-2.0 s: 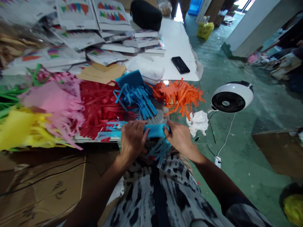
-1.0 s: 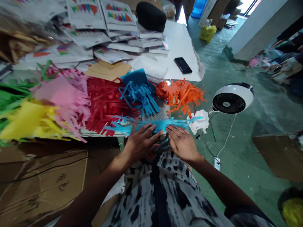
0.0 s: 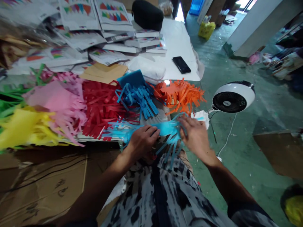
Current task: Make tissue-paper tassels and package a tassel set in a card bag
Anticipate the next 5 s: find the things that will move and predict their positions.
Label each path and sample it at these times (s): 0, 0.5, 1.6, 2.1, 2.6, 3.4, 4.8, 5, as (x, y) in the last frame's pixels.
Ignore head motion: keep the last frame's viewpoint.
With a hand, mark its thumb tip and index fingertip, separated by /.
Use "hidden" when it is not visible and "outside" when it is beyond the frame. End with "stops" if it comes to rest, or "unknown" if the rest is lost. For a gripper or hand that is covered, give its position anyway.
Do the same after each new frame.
light blue tissue-paper tassel: (163, 129) (158, 129) (155, 130) (155, 129) (161, 129) (158, 129) (156, 129) (155, 128)
left hand: (157, 137)/(160, 132) (152, 143)/(157, 135) (145, 128)/(142, 129) (146, 128)/(145, 124) (152, 141)/(158, 132) (148, 133)/(153, 131) (149, 131)/(151, 131) (146, 129)/(144, 130)
right hand: (183, 126)/(180, 119) (161, 142)/(157, 135) (167, 129)/(170, 131) (165, 127)/(170, 129) (176, 136)/(170, 134) (166, 129)/(163, 130) (163, 129)/(163, 130) (165, 127)/(166, 128)

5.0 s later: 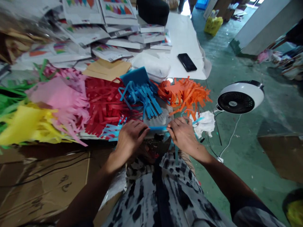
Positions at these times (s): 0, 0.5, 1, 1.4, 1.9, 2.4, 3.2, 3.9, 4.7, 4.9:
light blue tissue-paper tassel: (158, 129) (157, 128) (157, 129) (160, 127) (158, 128) (160, 127) (156, 143) (159, 170) (164, 196) (163, 189)
left hand: (149, 129)/(147, 129) (151, 129)/(152, 125) (147, 133)/(150, 131) (156, 129)/(156, 129) (152, 126)/(148, 127) (145, 130)/(154, 126) (150, 150)/(155, 145) (163, 175)/(160, 175) (163, 177)/(160, 171) (158, 170)/(158, 164)
right hand: (168, 128)/(169, 128) (166, 128)/(165, 126) (173, 133)/(167, 131) (167, 129)/(165, 129) (165, 125)/(166, 126) (169, 126)/(167, 125) (164, 144)/(158, 143) (169, 159)/(160, 160) (176, 175)/(169, 169) (172, 180)/(168, 177)

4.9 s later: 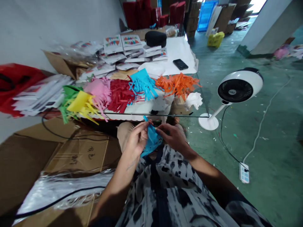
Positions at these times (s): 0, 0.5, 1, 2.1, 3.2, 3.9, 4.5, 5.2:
light blue tissue-paper tassel: (151, 139) (153, 136) (158, 120) (146, 101) (148, 99) (149, 102) (152, 106) (164, 87)
left hand: (147, 123)/(148, 122) (159, 120)/(159, 121) (173, 99)/(172, 101) (145, 80)/(146, 84) (148, 79)/(149, 82) (153, 82)/(153, 85) (161, 88)/(162, 93) (159, 95)/(160, 102)
right hand: (157, 131)/(156, 132) (163, 118)/(161, 113) (172, 93)/(172, 94) (156, 69)/(155, 70) (152, 70)/(152, 71) (154, 80)/(153, 78) (159, 82)/(160, 87) (170, 61)/(170, 68)

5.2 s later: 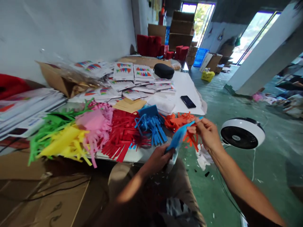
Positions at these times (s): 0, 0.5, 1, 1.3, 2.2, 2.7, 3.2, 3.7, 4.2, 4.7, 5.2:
light blue tissue-paper tassel: (179, 136) (180, 116) stops
left hand: (176, 150)/(175, 156) (147, 110)/(145, 106) (148, 108)/(147, 109) (148, 108)/(148, 109) (150, 115)/(150, 115) (146, 114)/(146, 110) (142, 111)/(144, 110) (139, 111)/(139, 113) (142, 113)/(139, 111) (143, 116)/(140, 114) (141, 116)/(142, 113)
right hand: (196, 119)/(191, 122) (183, 130)/(179, 124) (186, 134)/(181, 130) (189, 135)/(184, 131) (180, 133)/(179, 133) (157, 111)/(155, 112) (157, 110)/(155, 111) (156, 110)/(154, 111) (153, 111)/(151, 110) (151, 113)/(150, 111) (152, 111)/(150, 111)

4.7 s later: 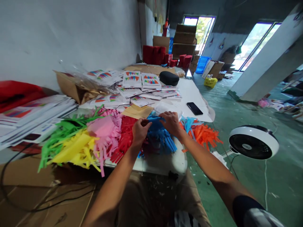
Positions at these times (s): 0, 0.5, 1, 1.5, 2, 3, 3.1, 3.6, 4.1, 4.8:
light blue fringed tissue sheet: (157, 127) (157, 127) (157, 127) (158, 128) (158, 128) (175, 112) (176, 123) (203, 188) (194, 179) (183, 170)
left hand: (151, 122)/(148, 121) (150, 122)/(151, 120) (152, 123)/(152, 122) (156, 123)/(154, 123) (156, 123)/(152, 125) (159, 121)/(157, 115) (176, 130)/(170, 121) (211, 180)/(204, 168) (178, 180)/(175, 179) (183, 184)/(189, 173)
right hand: (159, 120)/(158, 118) (161, 118)/(159, 118) (162, 119)/(159, 119) (162, 118)/(159, 119) (162, 118)/(159, 118) (201, 112)/(198, 114) (199, 121)/(196, 123) (214, 170)/(199, 154) (203, 167)/(206, 166) (193, 176)/(191, 160)

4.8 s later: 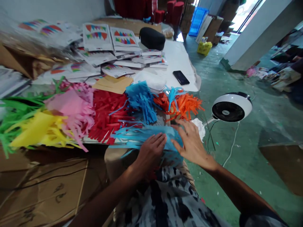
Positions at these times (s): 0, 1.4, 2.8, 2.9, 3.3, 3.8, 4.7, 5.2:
light blue fringed tissue sheet: (163, 137) (160, 134) (163, 134) (163, 134) (163, 133) (160, 132) (157, 131) (156, 131)
left hand: (163, 148)/(169, 139) (153, 133)/(157, 129) (157, 141)/(161, 139) (157, 140)/(160, 139) (158, 138)/(160, 135) (154, 136)/(156, 136) (149, 129)/(146, 130) (138, 135)/(147, 134)
right hand: (171, 140)/(170, 128) (170, 133)/(172, 133) (167, 139)/(171, 137) (167, 140)/(169, 136) (168, 135)/(170, 137) (167, 136)/(166, 134) (167, 129)/(170, 128) (171, 136)/(165, 135)

